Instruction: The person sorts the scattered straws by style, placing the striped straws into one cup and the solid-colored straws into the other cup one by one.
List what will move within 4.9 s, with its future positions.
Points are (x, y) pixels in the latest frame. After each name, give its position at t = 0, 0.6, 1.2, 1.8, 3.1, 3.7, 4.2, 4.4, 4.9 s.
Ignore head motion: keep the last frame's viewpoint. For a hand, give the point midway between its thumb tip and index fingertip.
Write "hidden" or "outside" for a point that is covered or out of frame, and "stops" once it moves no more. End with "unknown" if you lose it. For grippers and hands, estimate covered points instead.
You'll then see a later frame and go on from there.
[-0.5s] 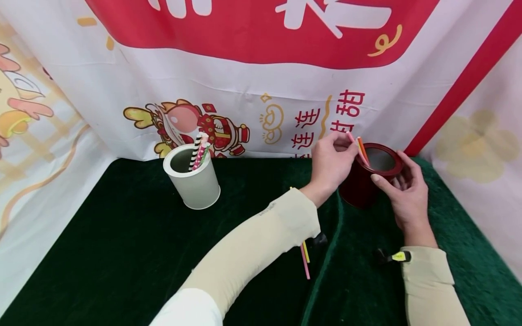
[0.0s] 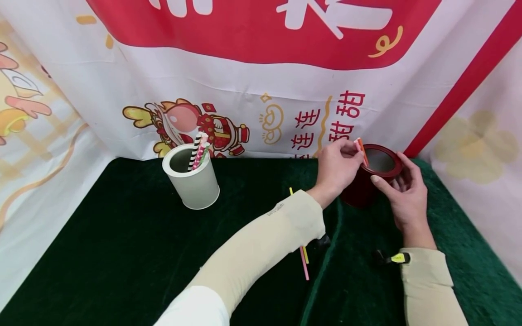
pink straw: (303, 254) (303, 254) (303, 254) (303, 254) (303, 254) (299, 242) (298, 241) (298, 239) (297, 231)
left hand: (358, 149) (355, 148) (336, 156) (307, 176) (290, 203) (290, 202) (289, 201) (289, 200) (287, 194)

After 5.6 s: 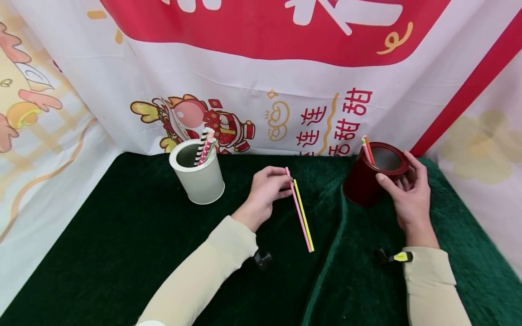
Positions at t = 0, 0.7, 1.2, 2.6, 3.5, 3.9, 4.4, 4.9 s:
pink straw: (299, 209) (310, 185) (320, 158) (359, 143) (367, 152) (368, 155) (369, 156) hidden
left hand: (286, 174) (291, 151) (295, 133) (344, 122) (358, 138) (357, 141) (358, 146) (347, 147)

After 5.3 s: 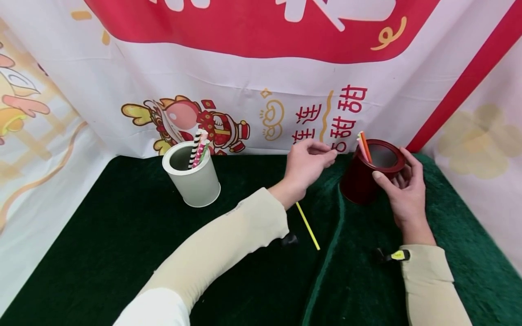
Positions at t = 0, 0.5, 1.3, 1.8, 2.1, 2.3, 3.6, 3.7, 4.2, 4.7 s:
yellow straw: (303, 216) (303, 216) (302, 214) (303, 216) (301, 215) (292, 215) (284, 205) (284, 202) (293, 191) (313, 175)
left hand: (329, 151) (290, 163) (285, 182) (288, 186) (287, 185) (288, 184) (280, 173) (279, 170) (283, 155) (295, 141)

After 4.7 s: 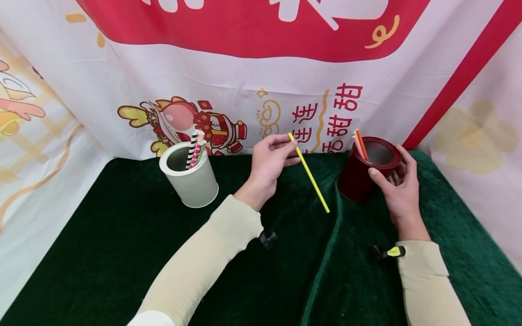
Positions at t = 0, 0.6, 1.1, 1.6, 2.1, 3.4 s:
yellow straw: (309, 173) (329, 141) (339, 129) (348, 138) (358, 147) (363, 152)
left hand: (291, 140) (305, 117) (314, 110) (330, 119) (344, 127) (354, 143)

